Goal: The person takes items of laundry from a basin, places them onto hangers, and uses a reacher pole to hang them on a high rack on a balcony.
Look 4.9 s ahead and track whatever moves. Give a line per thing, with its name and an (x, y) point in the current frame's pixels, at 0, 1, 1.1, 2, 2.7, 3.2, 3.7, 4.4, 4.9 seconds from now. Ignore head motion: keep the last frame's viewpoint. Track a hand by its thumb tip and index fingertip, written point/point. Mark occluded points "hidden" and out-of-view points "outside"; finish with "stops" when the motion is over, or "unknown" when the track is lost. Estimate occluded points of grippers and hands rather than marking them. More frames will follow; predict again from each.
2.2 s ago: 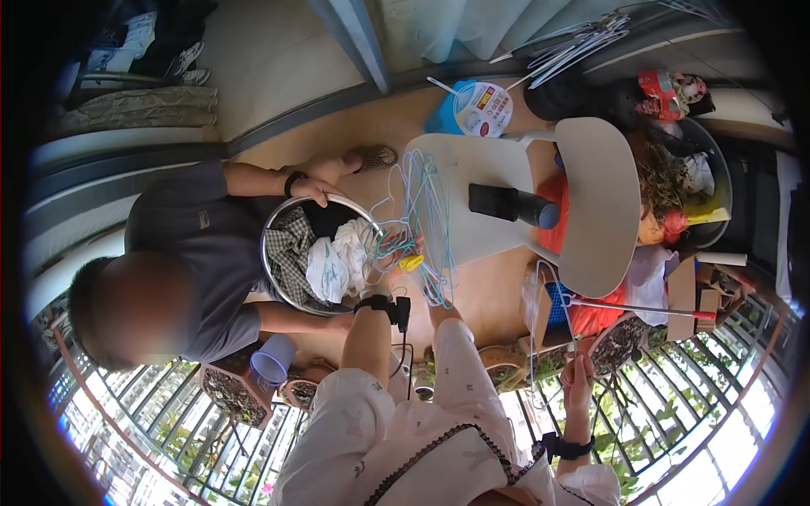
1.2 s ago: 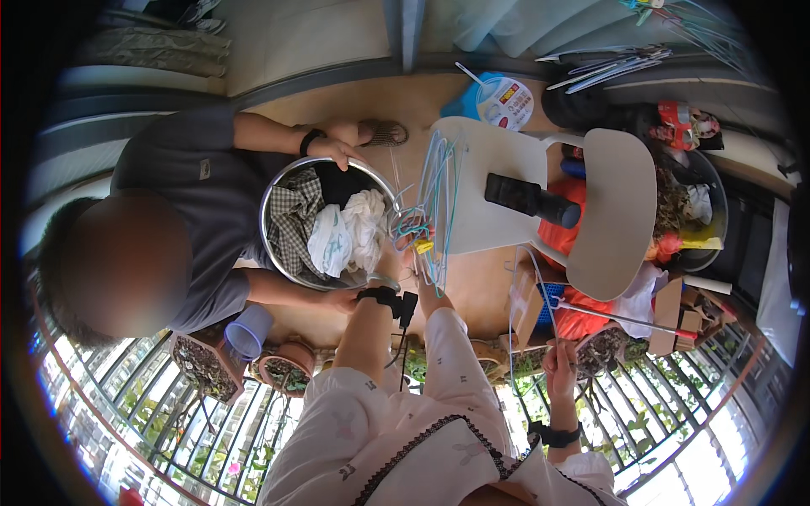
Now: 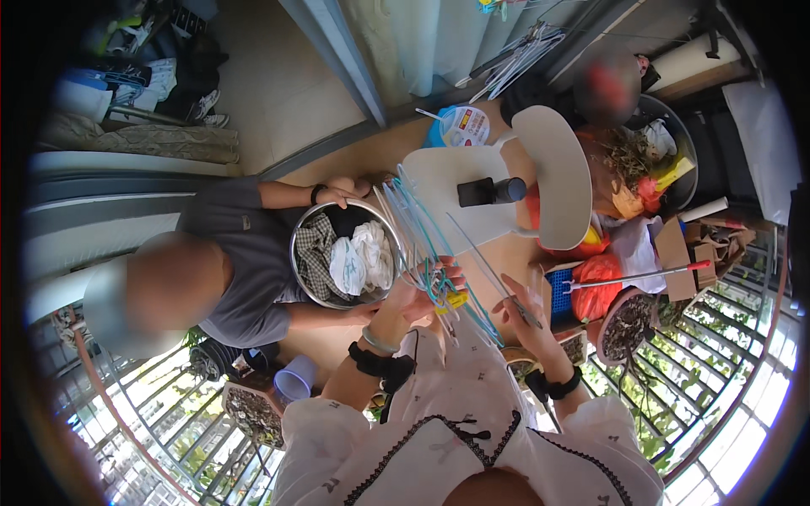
bunch of blue and teal wire hangers: (428, 250) (434, 339) (448, 323) (512, 209) (460, 299) (421, 305) (440, 333) (426, 343) (411, 372)
yellow clothespin: (454, 300) (481, 410) (492, 395) (662, 311) (607, 227) (592, 185) outside (492, 2) outside
thin white wire hanger: (487, 268) (484, 338) (493, 318) hidden hidden hidden hidden hidden hidden
grey metal wire hanger: hidden (375, 335) (383, 318) (472, 228) (412, 355) (380, 364) (408, 384) (416, 391) (411, 415)
wooden clothespin: hidden (434, 426) (444, 417) (561, 328) (552, 351) (519, 340) (528, 333) (535, 335) (536, 366)
left hand: (433, 262)/(451, 262) (419, 354)/(454, 323) (428, 337)/(462, 307) (500, 220)/(534, 195) (308, 329)/(340, 286) (298, 356)/(310, 346) (341, 393)/(354, 388) (347, 397)/(347, 387) (345, 408)/(352, 405)
right hand: (510, 303)/(504, 283) (495, 383)/(482, 366) (503, 373)/(492, 352) (536, 224)/(509, 182) (576, 259)/(591, 195) (585, 200)/(581, 170) outside outside (494, 46)/(470, 16)

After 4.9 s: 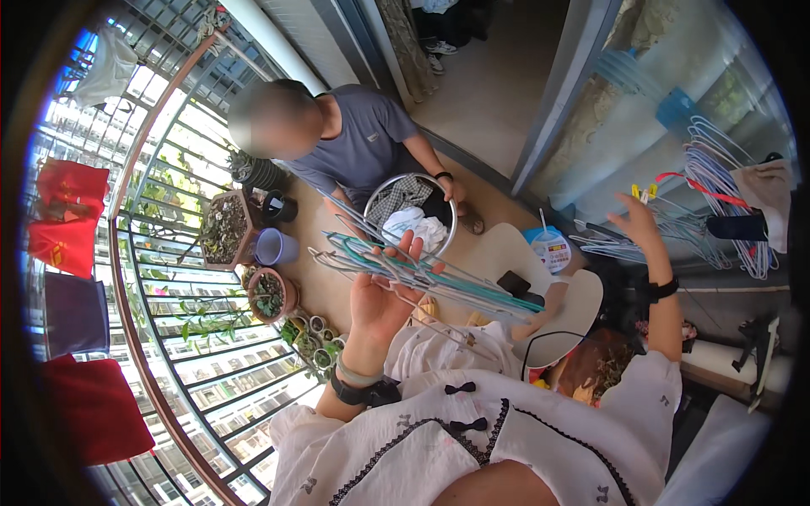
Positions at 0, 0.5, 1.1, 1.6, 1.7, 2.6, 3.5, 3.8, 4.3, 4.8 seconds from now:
bunch of blue and teal wire hangers: (424, 273) (418, 246) (456, 243) (515, 243) (520, 242) (512, 248) (614, 317) (631, 347) (651, 294) (634, 288)
thin white wire hanger: hidden hidden hidden (454, 240) (455, 232) (445, 226) (383, 223) (360, 237) (383, 269) (364, 280)
grey metal wire hanger: (395, 291) (370, 244) (406, 230) (431, 227) (434, 227) (429, 225) (372, 233) (338, 259) (346, 285) (349, 296)
wooden clothespin: (470, 339) hidden hidden hidden hidden (433, 337) (407, 330) (400, 328) (403, 356) hidden
left hand: (373, 253)/(387, 251) (407, 238)/(434, 232) (447, 245)/(475, 240) (468, 217)/(504, 236) (476, 218)/(513, 237) (476, 236)/(492, 247) (361, 216)/(376, 231) (336, 227)/(348, 231) (327, 245)/(346, 254) (305, 269)/(330, 272)
right hand: (611, 217)/(618, 191) (475, 302)/(470, 285) (463, 307)/(467, 287) (517, 286)/(517, 273) (524, 285)/(523, 273) (515, 288)/(509, 281) (607, 329)/(602, 313) (636, 335)/(632, 327) (656, 277)/(653, 280) (631, 281)/(626, 278)

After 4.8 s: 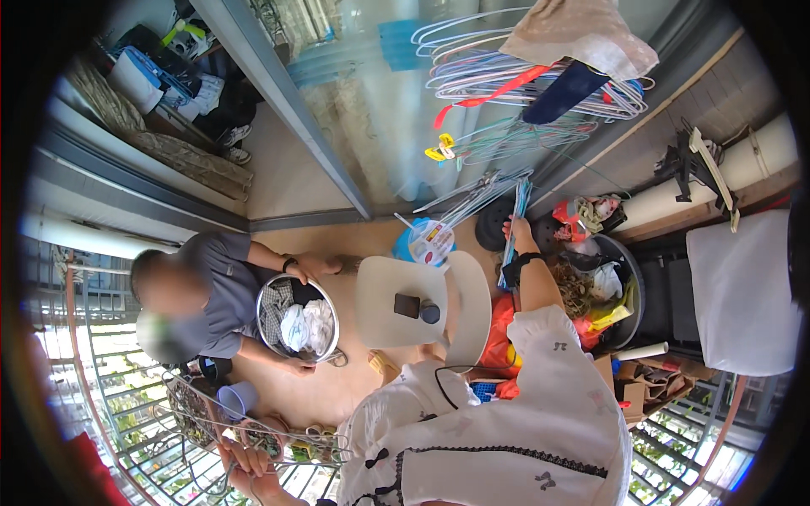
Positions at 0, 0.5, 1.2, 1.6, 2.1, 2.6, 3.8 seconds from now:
bunch of blue and teal wire hangers: (518, 221) (481, 199) stops
thin white wire hanger: (253, 428) (267, 445) (261, 414) (320, 362) (384, 330) (388, 331) hidden
grey metal wire hanger: (253, 445) (267, 467) (263, 433) (262, 448) (255, 454) (276, 469) (286, 456)
left hand: (216, 446)/(226, 441) (228, 462)/(237, 460) (254, 419)/(261, 409) (252, 438)/(257, 431) (245, 462)/(249, 461) (261, 463)/(264, 459) (286, 471)/(286, 464)
right hand: (514, 214)/(508, 214) (508, 216)/(509, 214) (315, 434)/(313, 429) (336, 380)/(338, 382) (392, 318)/(389, 321) (379, 319)/(382, 320) (334, 313)/(337, 306)

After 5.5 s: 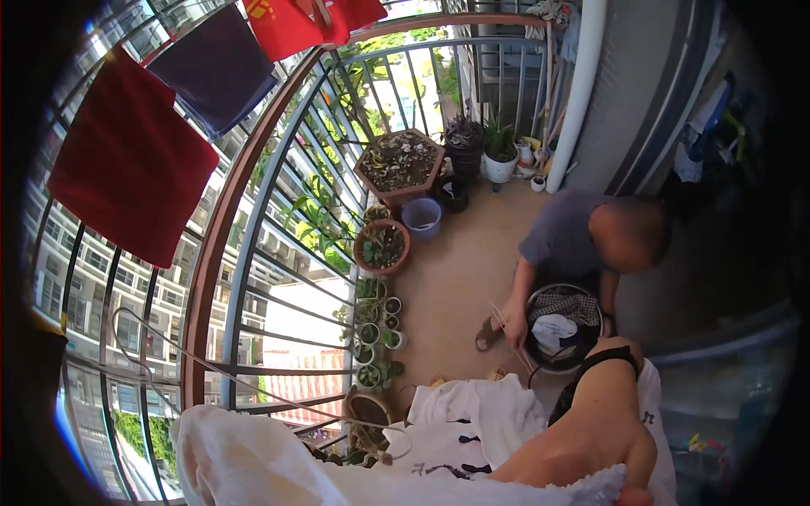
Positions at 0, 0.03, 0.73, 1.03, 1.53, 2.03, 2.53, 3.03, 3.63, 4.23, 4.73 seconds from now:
grey metal wire hanger: (234, 379) (235, 374) (396, 299) (468, 268) (498, 301) (430, 276) (417, 275) (400, 275) (412, 266) (419, 285) (421, 281)
small white towel: (544, 493) (549, 492) (476, 308) (458, 314) (401, 289) (423, 375) (414, 346) (415, 320) (421, 292) (442, 315) (449, 294)
wooden clothespin: hidden hidden hidden hidden hidden (399, 371) (388, 368) (385, 365) (385, 360) (357, 353) hidden
left hand: (228, 494)/(233, 426) (228, 497)/(234, 427) (378, 298)/(388, 289) (453, 315)/(457, 299) (479, 321)/(490, 308) (398, 282)/(413, 267) (383, 293)/(398, 276) (373, 301)/(387, 282) (387, 291)/(401, 277) (402, 282)/(416, 272) (406, 263)/(421, 247)
right hand: outside outside (496, 272)/(458, 267) (469, 285)/(438, 271) (435, 297)/(417, 277) (458, 338)/(457, 322) (448, 322)/(449, 318) (443, 244)/(440, 239) (462, 221)/(468, 214) (492, 244)/(496, 233) (512, 233)/(516, 221)

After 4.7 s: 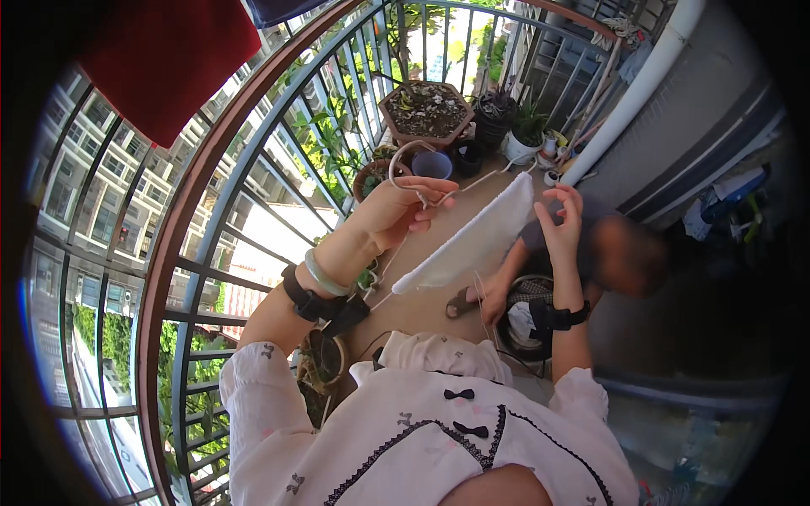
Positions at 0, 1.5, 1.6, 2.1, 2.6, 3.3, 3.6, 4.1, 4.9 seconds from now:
grey metal wire hanger: (443, 221) (359, 195) (341, 201) (284, 261) (250, 282) hidden hidden hidden (223, 322)
small white towel: (471, 243) (372, 238) (357, 255) (295, 319) hidden hidden hidden (234, 263) (240, 277)
dark red towel on a hanger: (165, 57) (165, 57) (165, 57) (165, 57) (165, 57) (152, 31) hidden (118, 47) (83, 153)
left hand: (435, 198)/(452, 187) (341, 180)/(339, 172) (325, 188)/(325, 183) (269, 270)/(278, 253) (249, 288)/(256, 281) (274, 328)/(260, 320) (266, 336)/(254, 331) (255, 350)/(244, 346) (248, 347)/(235, 339)
right hand: (536, 207)/(544, 198) (435, 229)/(431, 227) (417, 220)/(415, 220) (285, 265)/(282, 251) (239, 273)/(229, 258) unknown

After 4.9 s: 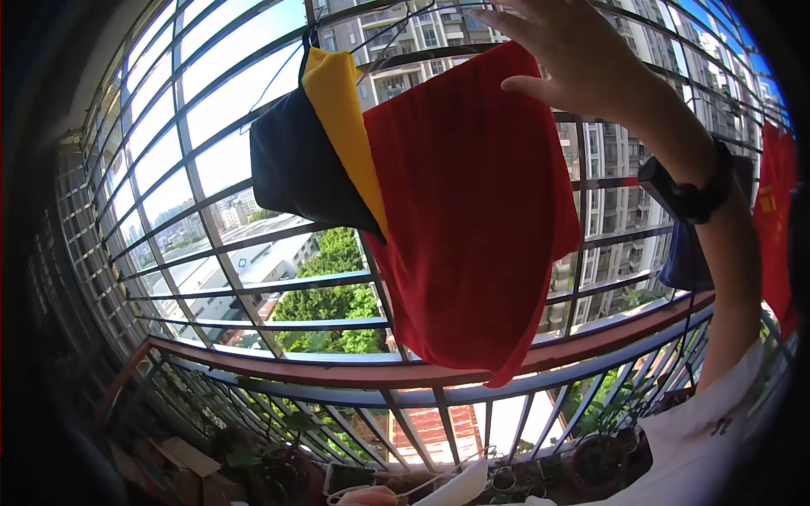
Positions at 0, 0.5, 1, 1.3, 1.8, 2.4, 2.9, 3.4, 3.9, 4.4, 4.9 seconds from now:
grey metal wire hanger: (411, 487) (458, 427) (545, 399) (608, 417) (649, 418) (652, 444) (673, 445) (723, 410) (710, 348) (660, 75) (583, 21)
small white towel: (458, 487) (460, 460) (547, 431) (587, 439) (669, 415) (648, 471) (671, 478) (706, 456) (687, 424) (665, 230) (605, 145)
wooden clothespin: hidden (457, 421) (569, 357) (612, 367) (664, 376) (668, 396) (676, 414) (713, 388) (700, 332) (567, 342) (479, 389)
left hand: outside/(402, 504) (453, 434)/(455, 438) (565, 364)/(561, 383) (640, 365)/(636, 370) (670, 391)/(673, 388) (671, 407)/(676, 406) (677, 407)/(689, 410) (719, 377)/(736, 377) (708, 318)/(724, 319) (566, 337)/(591, 338) (451, 383)/(469, 380)
right hand: (510, 77)/(491, 17) (527, 442)/(504, 420) (586, 415)/(590, 380) (557, 495)/(575, 466) outside/(622, 495) outside outside (666, 498)/(678, 489) (730, 420)/(752, 383) (744, 158)/(731, 101) (678, 59)/(654, 25)

